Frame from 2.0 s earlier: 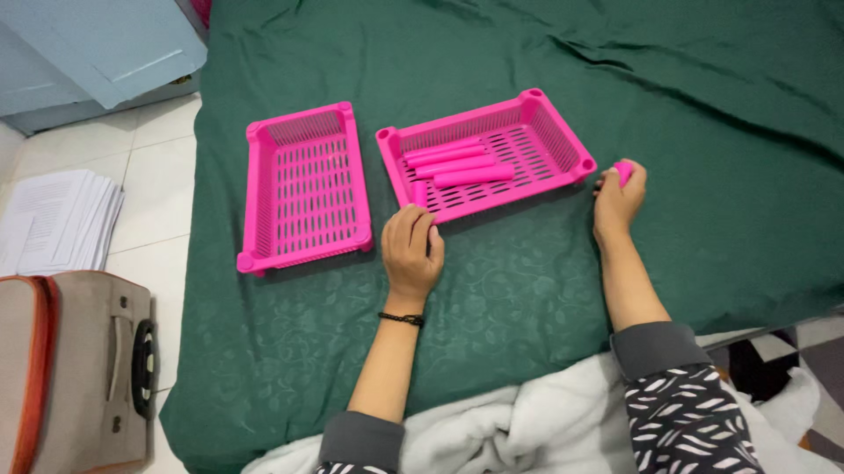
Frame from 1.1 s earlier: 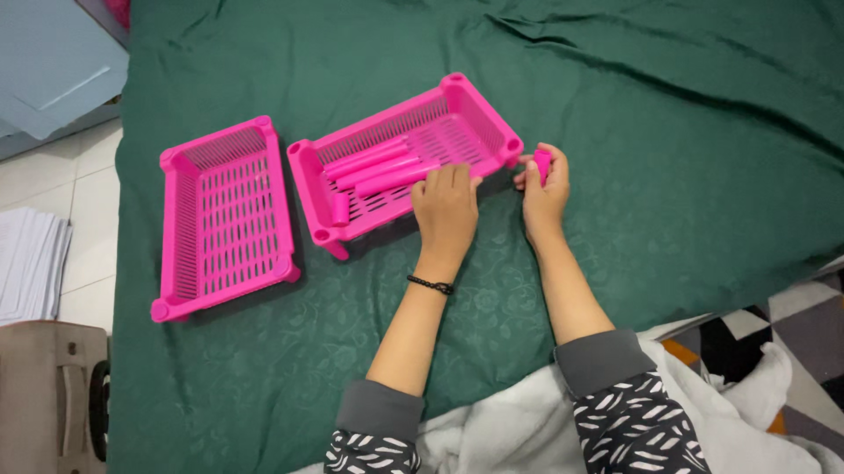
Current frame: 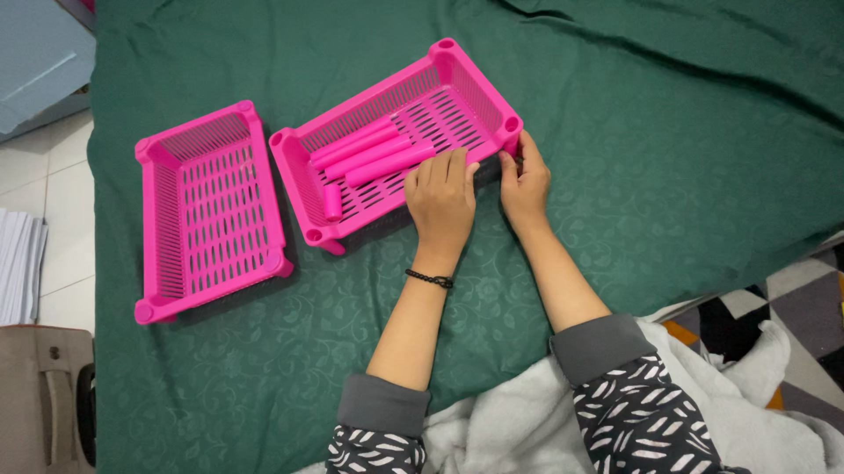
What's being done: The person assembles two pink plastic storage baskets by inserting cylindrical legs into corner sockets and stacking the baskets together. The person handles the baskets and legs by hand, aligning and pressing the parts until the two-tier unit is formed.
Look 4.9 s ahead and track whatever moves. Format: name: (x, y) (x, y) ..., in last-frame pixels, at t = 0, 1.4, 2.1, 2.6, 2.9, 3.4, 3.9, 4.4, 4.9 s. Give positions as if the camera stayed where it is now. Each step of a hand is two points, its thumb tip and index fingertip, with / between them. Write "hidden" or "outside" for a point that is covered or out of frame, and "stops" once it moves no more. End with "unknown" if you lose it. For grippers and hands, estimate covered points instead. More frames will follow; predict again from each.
short pink leg: (512, 147) (513, 152) (518, 164) (490, 193) stops
short pink leg: (332, 201) (332, 201) (332, 201) (332, 201) (332, 201) (332, 201) (334, 204) (341, 194) (451, 123)
left hand: (477, 167)/(464, 152) (477, 173)/(465, 155) (453, 192)/(447, 171) (342, 242)/(335, 221) (321, 246)/(313, 228) stops
right hand: (504, 152)/(514, 127) (507, 151)/(517, 124) (508, 157)/(516, 131) (530, 165)/(544, 131) (498, 179)/(507, 140) (371, 180)/(367, 164) (338, 198)/(366, 195) (346, 209)/(371, 199) (451, 128)/(458, 120)

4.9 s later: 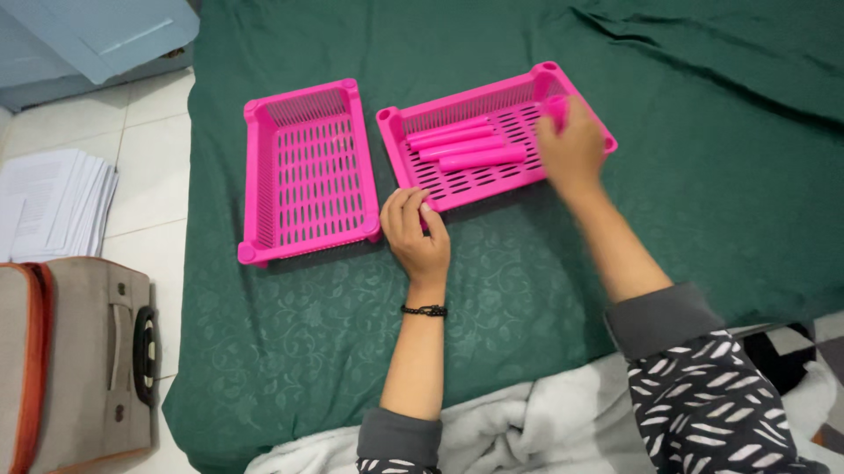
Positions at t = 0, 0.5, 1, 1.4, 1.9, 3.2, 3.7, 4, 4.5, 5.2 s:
pink slotted basket with open corner sockets: (492, 140) (491, 142) (486, 148) (516, 129) (468, 126) (447, 121) (444, 119) (443, 114) (443, 113) (445, 120)
short pink leg: (555, 112) (634, 136) (632, 135) (635, 156) (518, 194) (546, 178) (541, 177) (534, 176) (530, 172) (527, 182)
left hand: (424, 205)/(423, 192) (435, 205)/(431, 193) (427, 202)/(423, 190) (431, 202)/(414, 184) (439, 204)/(426, 186) (439, 198)/(428, 189) (444, 197)/(427, 189) (441, 196)/(424, 189) (441, 197)/(424, 190) (448, 199)/(431, 192)
right hand: (550, 118)/(557, 112) (605, 134)/(612, 140) (601, 135)/(603, 142) (603, 152)/(613, 152) (494, 182)/(498, 189) (539, 181)/(551, 167) (538, 183)/(546, 166) (524, 183)/(537, 166) (524, 182)/(534, 162) (534, 170)/(533, 160)

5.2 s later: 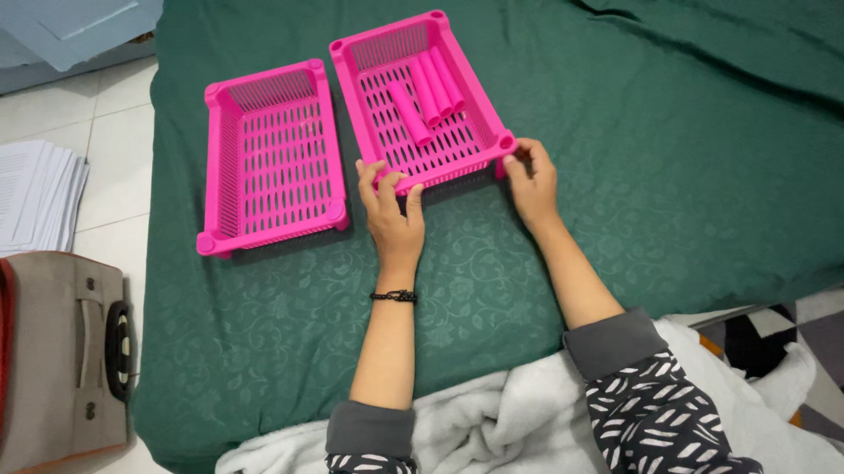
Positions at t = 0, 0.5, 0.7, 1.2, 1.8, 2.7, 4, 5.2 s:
long pink tube: (409, 113) (409, 113) (409, 113) (409, 113) (409, 113) (405, 109) (389, 124) (362, 143)
left hand: (419, 185)/(401, 177) (420, 184)/(402, 177) (421, 183)/(403, 176) (421, 184)/(403, 177) (417, 184)/(390, 169) (408, 185)/(395, 175) (402, 188)/(396, 172) (399, 192)/(398, 189)
right hand: (510, 154)/(509, 143) (515, 123)/(500, 142) (516, 125)/(510, 118) (517, 126)/(510, 132) (530, 131)/(530, 145) (439, 141)/(447, 126) (409, 157)/(420, 152) (400, 180)/(417, 168)

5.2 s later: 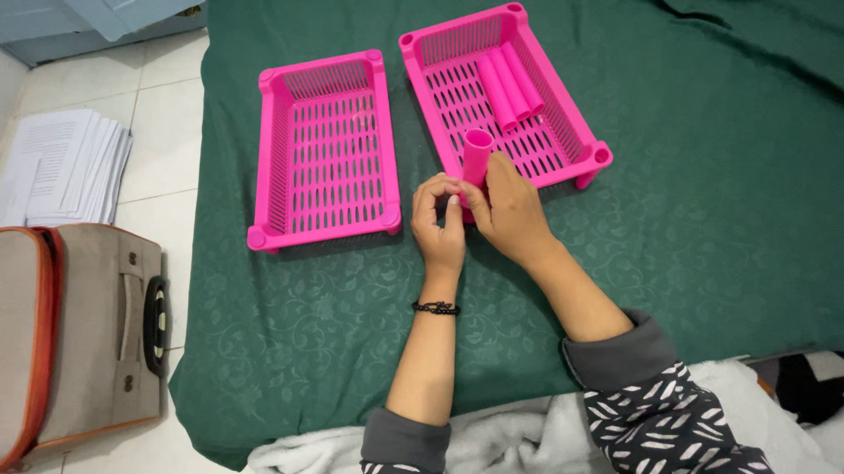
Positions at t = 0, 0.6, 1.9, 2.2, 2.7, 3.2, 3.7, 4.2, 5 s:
pink slotted basket with open corner sockets: (498, 105) (499, 110) (494, 111) (494, 112) (491, 111) (525, 145) (541, 147) stops
long pink tube: (475, 165) (467, 172) (408, 94) stops
long pink tube: (496, 92) (496, 92) (496, 92) (496, 92) (496, 92) (496, 92) (496, 92) (561, 155) (557, 154)
left hand: (454, 196)/(454, 193) (474, 213)/(460, 186) (469, 211)/(457, 186) (469, 208)/(455, 185) (454, 207)/(440, 181) (474, 209)/(404, 179) (473, 218)/(433, 175) (467, 217)/(435, 176) (459, 214)/(436, 177)
right hand: (461, 185)/(480, 174) (461, 196)/(472, 181) (538, 163)/(534, 157) (569, 149)/(578, 140) (562, 148)/(566, 141) (554, 202)/(555, 216) (530, 216)/(527, 228) (586, 142)/(581, 126) (574, 161)/(563, 141)

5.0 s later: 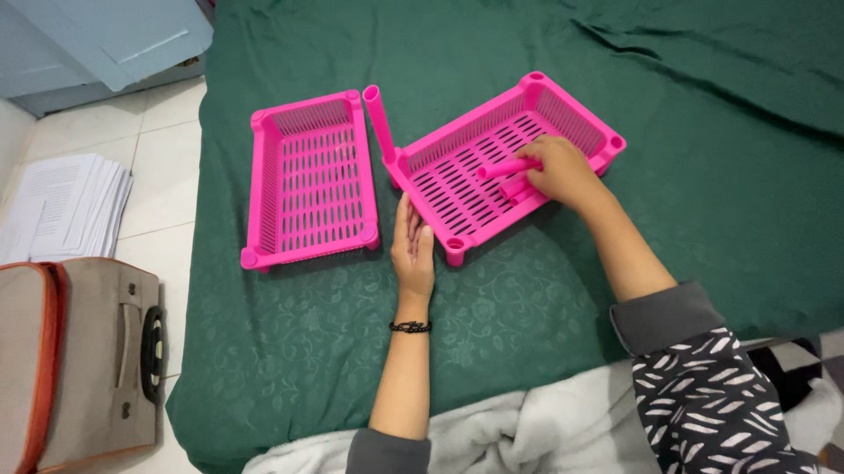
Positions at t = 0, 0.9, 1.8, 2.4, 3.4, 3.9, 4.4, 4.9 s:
long pink tube: (512, 167) (498, 189) (472, 203) (464, 207) (453, 214) (449, 215) (449, 215) (444, 220)
left hand: (428, 225)/(406, 193) (441, 240)/(415, 209) (444, 255)/(413, 239) (447, 256)/(433, 239) (447, 258)/(434, 241) (445, 257)/(433, 241) stops
right hand: (531, 173)/(519, 156) (482, 203)/(479, 189) (462, 222)/(461, 197) (458, 229)/(460, 208) (450, 235)/(456, 219) (450, 236)/(455, 220) (448, 237)/(450, 217) (446, 240)/(451, 227)

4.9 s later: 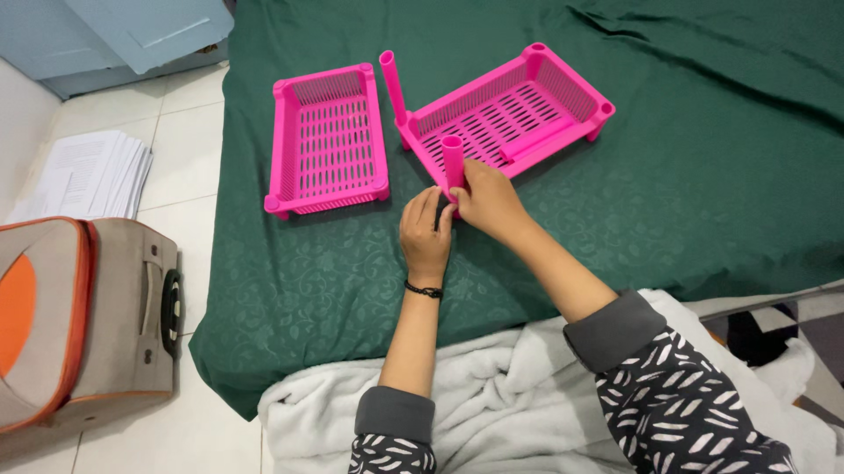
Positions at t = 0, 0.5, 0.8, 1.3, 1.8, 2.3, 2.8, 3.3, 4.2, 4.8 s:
pink slotted basket with open corner sockets: (504, 122) (499, 120) (499, 120) (504, 123) (511, 125) (490, 142) (491, 154) (491, 154) (493, 159) (490, 142)
long pink tube: (537, 137) (537, 137) (537, 137) (537, 137) (537, 137) (537, 137) (537, 137) (487, 170) (554, 149) (536, 131)
right hand: (454, 190)/(459, 178) (470, 184)/(469, 168) (550, 149)/(555, 129) (560, 152)/(564, 135) (531, 173)/(547, 163) (476, 201)/(501, 195) (497, 185)/(505, 177) (501, 201)/(509, 187) (545, 171)/(557, 158) (517, 155)/(535, 144)

